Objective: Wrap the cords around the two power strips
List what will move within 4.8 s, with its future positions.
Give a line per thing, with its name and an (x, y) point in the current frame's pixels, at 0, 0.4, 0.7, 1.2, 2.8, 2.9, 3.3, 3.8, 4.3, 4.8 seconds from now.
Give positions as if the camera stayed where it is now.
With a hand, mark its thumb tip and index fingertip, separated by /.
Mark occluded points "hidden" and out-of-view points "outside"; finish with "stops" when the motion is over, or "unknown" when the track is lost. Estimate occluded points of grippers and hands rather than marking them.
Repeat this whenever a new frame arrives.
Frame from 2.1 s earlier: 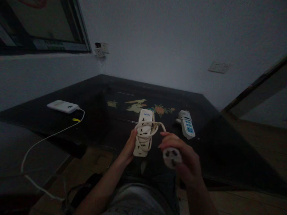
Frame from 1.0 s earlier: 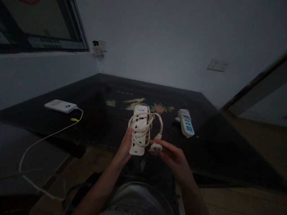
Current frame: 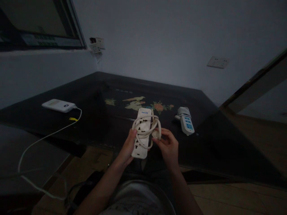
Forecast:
cream power strip with cord: (143, 133) (143, 132) (142, 132) (138, 126) (120, 106) (120, 107) (117, 108) (121, 107) (122, 105) (122, 104)
left hand: (138, 129)/(141, 127) (137, 129)/(140, 127) (135, 128)/(138, 125) (131, 123)/(135, 122) unknown
right hand: (155, 138)/(158, 134) (154, 139)/(157, 135) (154, 142)/(153, 134) (149, 144)/(148, 132) (118, 98)/(121, 90) (117, 98)/(121, 91) (114, 98)/(119, 93) (120, 97)/(116, 91) (174, 105)/(174, 100) (180, 122)/(188, 110)

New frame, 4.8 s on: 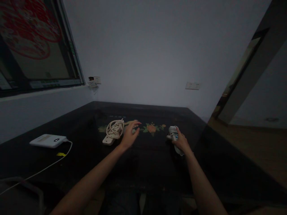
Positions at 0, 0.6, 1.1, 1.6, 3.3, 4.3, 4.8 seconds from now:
white power strip with blue sockets: (176, 140) (156, 129) (150, 136) (152, 141) (156, 134) (146, 132) (147, 133)
left hand: (138, 128)/(141, 124) (150, 139)/(150, 134) (146, 136)/(146, 134) (147, 137)/(147, 138) (148, 136)/(150, 136) (149, 139)/(146, 131) (147, 139)/(148, 134)
right hand: (172, 141)/(177, 129) (155, 131)/(162, 118) (147, 137)/(156, 122) (149, 134)/(156, 124) (156, 131)/(169, 121) (155, 131)/(160, 122) (150, 136)/(149, 134)

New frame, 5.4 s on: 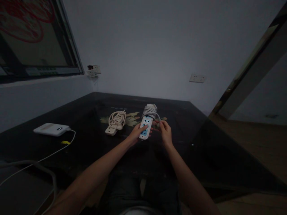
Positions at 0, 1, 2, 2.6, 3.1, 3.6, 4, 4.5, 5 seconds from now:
white power strip with blue sockets: (148, 121) (155, 126) (153, 132) (155, 127) (141, 119) (150, 133) (156, 146) (152, 126) (142, 117)
left hand: (149, 126)/(149, 124) (147, 133)/(150, 126) (149, 138)/(150, 134) (149, 135)/(151, 129) (142, 124)/(141, 122) (148, 137)/(148, 136) (149, 150)/(150, 147) (147, 132)/(149, 129) (141, 122)/(140, 120)

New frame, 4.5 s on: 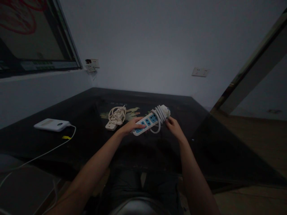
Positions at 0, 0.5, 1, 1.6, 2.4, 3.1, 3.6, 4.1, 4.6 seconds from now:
white power strip with blue sockets: (152, 121) (141, 112) (141, 114) (148, 123) (156, 130) (144, 112) (150, 124) (156, 131) (147, 112)
left hand: (147, 127)/(148, 124) (141, 117)/(140, 115) (141, 119)/(139, 117) (145, 128)/(145, 125) (146, 137)/(150, 132) (143, 118)/(143, 114) (147, 129)/(147, 126) (148, 137)/(152, 131) (143, 119)/(143, 115)
right hand: (164, 120)/(161, 120) (161, 121)/(158, 121) (158, 126)/(159, 123) (179, 116)/(178, 115) (170, 117)/(172, 115) (163, 131)/(163, 129) (172, 119)/(171, 114) (178, 114)/(182, 110) (162, 128)/(160, 124)

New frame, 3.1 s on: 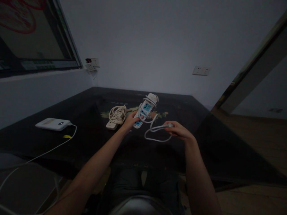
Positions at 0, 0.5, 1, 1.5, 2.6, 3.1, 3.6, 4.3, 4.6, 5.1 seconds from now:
white power strip with blue sockets: (145, 110) (151, 123) (157, 130) (148, 111) (158, 135) (146, 110) (150, 119) (157, 130) (159, 130) (145, 109)
left hand: (144, 117)/(144, 113) (148, 128)/(148, 125) (149, 136)/(153, 130) (144, 118)/(144, 114) (151, 139)/(154, 132) (144, 116)/(143, 113) (146, 123)/(146, 120) (150, 135)/(153, 129) (151, 136)/(154, 129) (143, 116)/(142, 111)
right hand: (164, 130)/(164, 128) (173, 117)/(172, 113) (179, 113)/(183, 109) (163, 127)/(161, 123) (184, 113)/(188, 111) (167, 124)/(166, 120) (170, 129)/(166, 123) (181, 114)/(183, 111) (174, 115)/(177, 112) (163, 127)/(162, 124)

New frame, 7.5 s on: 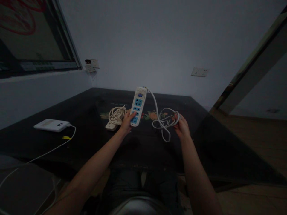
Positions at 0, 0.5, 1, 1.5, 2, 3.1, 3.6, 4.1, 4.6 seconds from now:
white power strip with blue sockets: (138, 106) (145, 117) (146, 120) (146, 120) (146, 119) (141, 114) (141, 114) (143, 116) (144, 117)
left hand: (137, 112)/(139, 110) (146, 119)/(146, 118) (148, 123)/(147, 122) (147, 123)/(147, 122) (146, 122)/(146, 121) (141, 117)/(142, 116) (142, 118)/(142, 116) (144, 120)/(143, 118) (145, 121)/(144, 119)
right hand: (175, 115)/(175, 116) (171, 117)/(171, 116) (170, 117)/(171, 116) (171, 116)/(172, 116) (172, 116)/(173, 117) (173, 123)/(172, 120) (179, 123)/(174, 118) (176, 118)/(176, 119) (173, 124)/(176, 120)

